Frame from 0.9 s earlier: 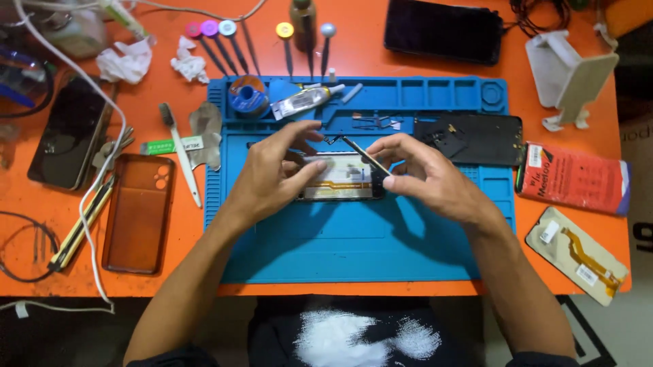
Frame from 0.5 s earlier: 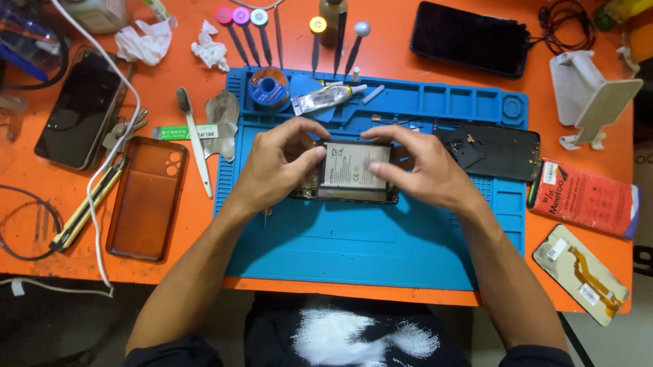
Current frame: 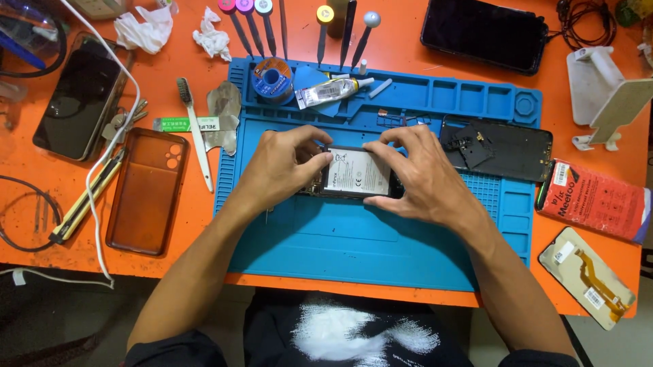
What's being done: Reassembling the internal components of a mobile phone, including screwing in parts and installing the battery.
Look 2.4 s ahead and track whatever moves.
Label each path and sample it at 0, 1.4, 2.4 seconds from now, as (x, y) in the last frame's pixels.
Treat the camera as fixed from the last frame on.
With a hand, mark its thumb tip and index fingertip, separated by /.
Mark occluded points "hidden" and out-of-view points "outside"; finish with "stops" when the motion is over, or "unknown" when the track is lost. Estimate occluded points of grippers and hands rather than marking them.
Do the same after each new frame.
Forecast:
left hand: (324, 154)/(331, 140) (326, 155)/(331, 146) (324, 196)/(325, 156)
right hand: (371, 197)/(367, 147) (373, 203)/(367, 152) (378, 202)/(373, 159)

